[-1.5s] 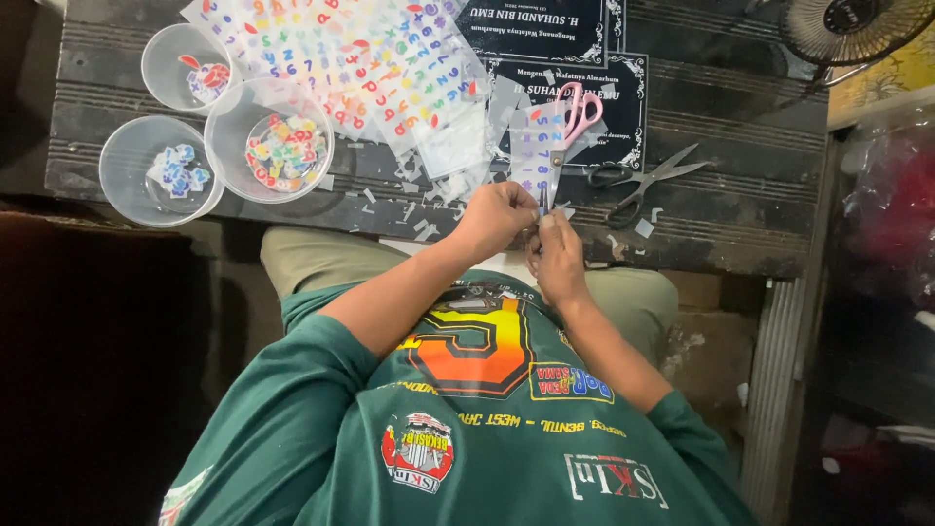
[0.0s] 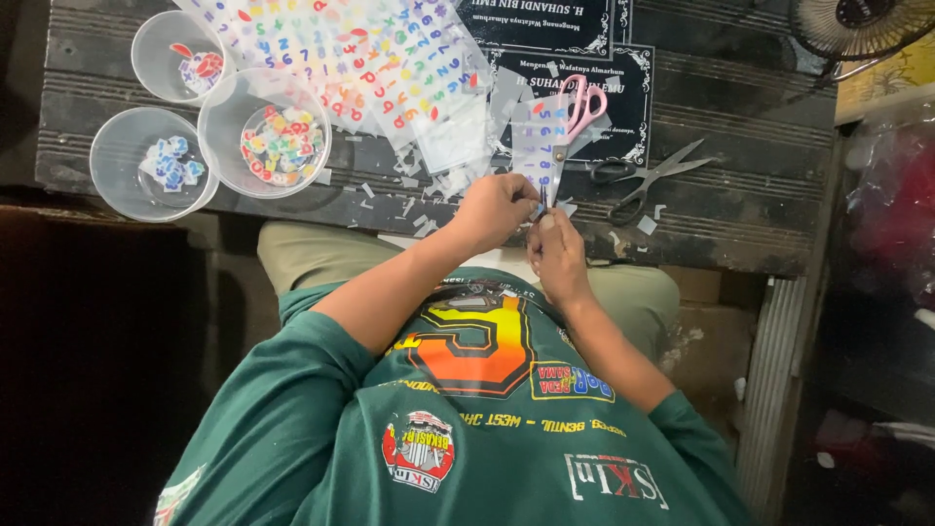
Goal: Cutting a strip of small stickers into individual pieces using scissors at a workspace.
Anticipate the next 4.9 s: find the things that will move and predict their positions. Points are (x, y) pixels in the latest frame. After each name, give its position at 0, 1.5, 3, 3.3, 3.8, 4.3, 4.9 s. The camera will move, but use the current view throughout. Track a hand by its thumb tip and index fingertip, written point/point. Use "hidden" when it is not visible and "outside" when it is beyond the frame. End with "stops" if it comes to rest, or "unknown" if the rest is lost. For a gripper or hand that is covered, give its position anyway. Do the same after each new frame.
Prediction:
small thread snips: (542, 213) (566, 205) (531, 221) stops
small cut sticker piece: (536, 206) (535, 221) (518, 197) (517, 201) (519, 206) (525, 202) (527, 203)
left hand: (528, 202)/(534, 200) (533, 211)/(531, 216) (512, 186)/(513, 187) (511, 189)/(513, 189) (516, 193)/(518, 192) stops
right hand: (547, 216)/(530, 240) (545, 224)/(547, 184) (540, 221)/(512, 230) (542, 217)/(517, 226) (533, 217)/(512, 248) stops

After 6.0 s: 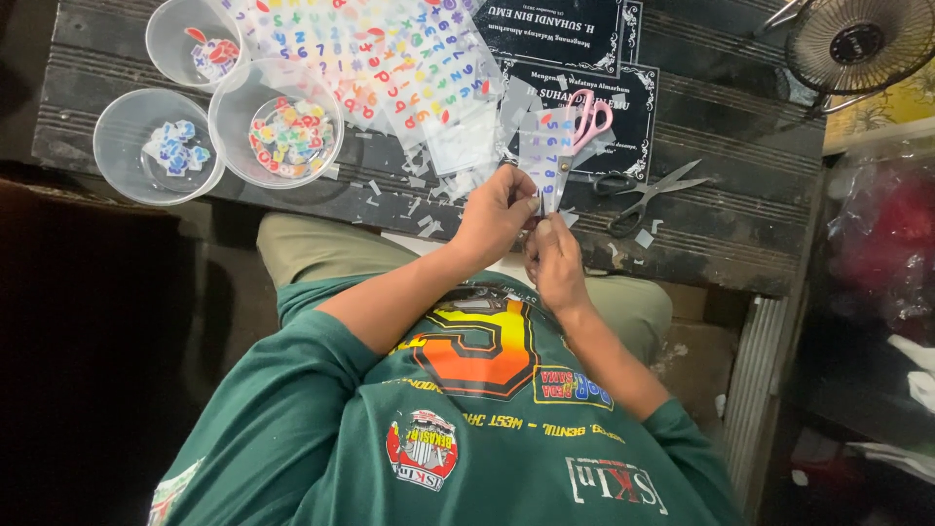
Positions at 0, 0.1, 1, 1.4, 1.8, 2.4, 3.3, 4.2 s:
left hand: (532, 201)/(532, 193) (531, 201)/(532, 193) (530, 204)/(532, 196) (531, 205)/(534, 197) (530, 208)/(534, 198) (530, 212)/(534, 204) (534, 207)/(535, 209) (535, 212)/(534, 218)

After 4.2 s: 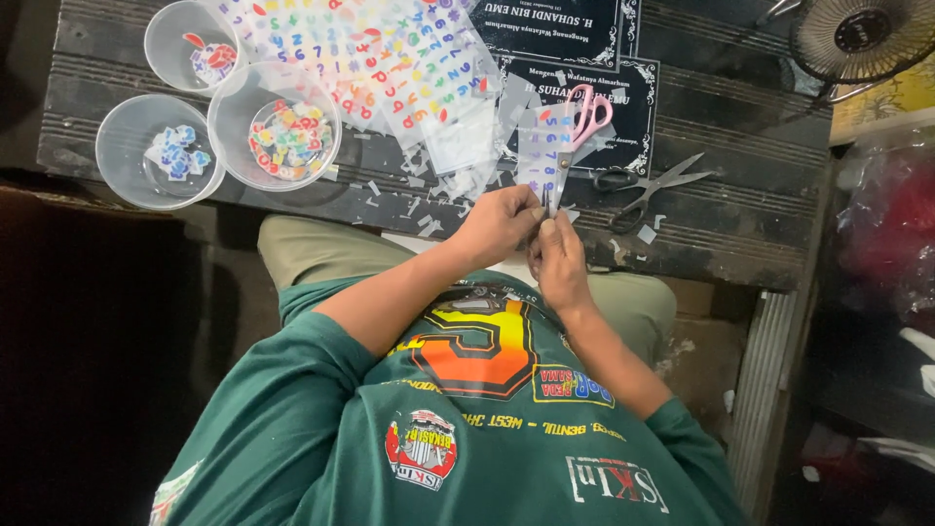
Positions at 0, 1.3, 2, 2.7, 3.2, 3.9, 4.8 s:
small thread snips: (548, 213) (553, 237) (578, 240) (576, 245) (578, 225) (557, 211) hidden
small cut sticker piece: (544, 209) (509, 194) hidden hidden hidden hidden hidden
left hand: (535, 210)/(534, 217) (510, 192)/(510, 196) (172, 157)/(153, 151) (147, 158)/(122, 136) (435, 212)/(439, 189) (510, 235)/(518, 217) (495, 232)/(502, 211)
right hand: (552, 217)/(533, 245) (565, 220)/(548, 228) (581, 225)/(572, 217) (583, 221)/(575, 219) (563, 223)/(582, 216) (543, 216)/(560, 217) (532, 212)/(534, 207)

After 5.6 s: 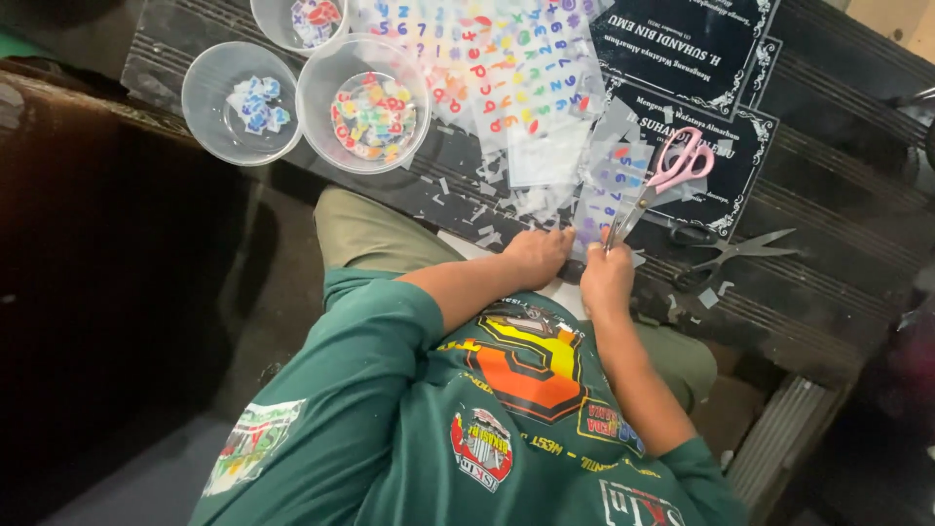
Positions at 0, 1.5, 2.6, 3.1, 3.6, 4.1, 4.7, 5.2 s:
sticker strip with purple numbers: (608, 197) (612, 213) (597, 185) (564, 188) (562, 206) (623, 251) (604, 212) (612, 262)
small thread snips: (608, 243) (616, 258) (613, 300) (614, 303) (610, 300) (659, 286) (637, 291) (641, 291)
left hand: (553, 259)/(565, 236) (592, 226)/(582, 220) (597, 227)/(596, 209) (540, 226)/(535, 223) (571, 245)/(573, 218) (574, 292)/(583, 278) (611, 219)/(612, 197) (622, 267)/(626, 245)
right hand: (597, 241)/(605, 235) (594, 249)/(598, 247) (633, 285)/(607, 266) (631, 284)/(610, 270) (626, 281)/(609, 269) (637, 273)/(661, 259) (658, 287)/(631, 262) (640, 301)/(605, 293)

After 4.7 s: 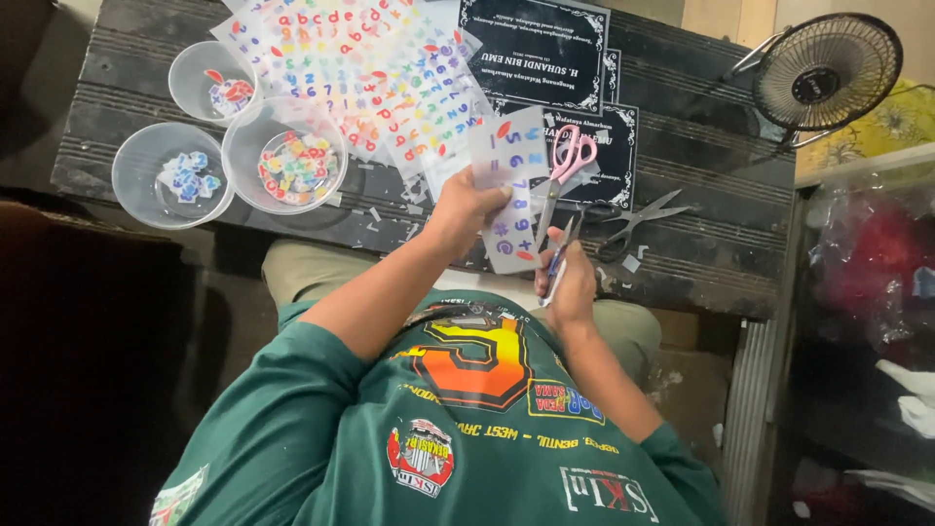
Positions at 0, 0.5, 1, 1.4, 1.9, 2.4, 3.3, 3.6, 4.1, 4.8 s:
sticker strip with purple numbers: (511, 190) (525, 225) (533, 250) (532, 249) (523, 237) (527, 233) (529, 246) stops
small thread snips: (561, 254) (557, 244) (559, 238) (560, 236) (542, 226) (544, 215) (549, 223) stops
left hand: (515, 190)/(514, 175) (531, 223)/(531, 205) (537, 241)/(542, 223) (545, 231)/(547, 223) (532, 222)/(525, 207) (538, 211)/(530, 204) (539, 214)/(533, 225) (539, 219)/(534, 225) (537, 218)/(532, 219) (541, 216)/(532, 211)
right hand: (576, 245)/(550, 232) (558, 252)/(529, 256) (564, 254)/(534, 264) (557, 255)/(531, 259) (537, 238)/(517, 239) (544, 227)/(523, 242) (552, 233)/(525, 261) stops

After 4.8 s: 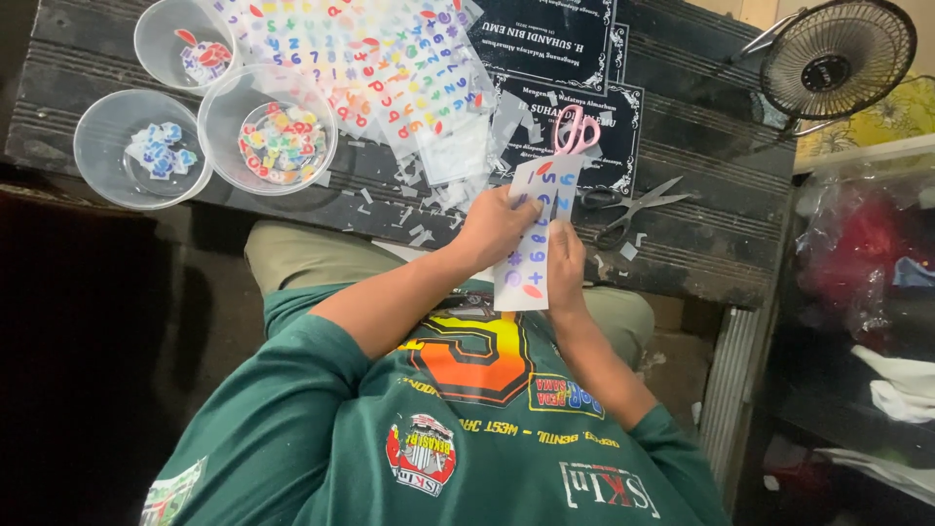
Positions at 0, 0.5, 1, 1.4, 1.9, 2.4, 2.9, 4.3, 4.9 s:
right hand: (554, 224)/(530, 257) (557, 224)/(532, 254) (558, 222)/(533, 252) (559, 226)/(536, 253) (561, 224)/(535, 253) (561, 223)/(534, 251) (561, 223)/(528, 241) (562, 225)/(529, 221) (560, 221)/(528, 219)

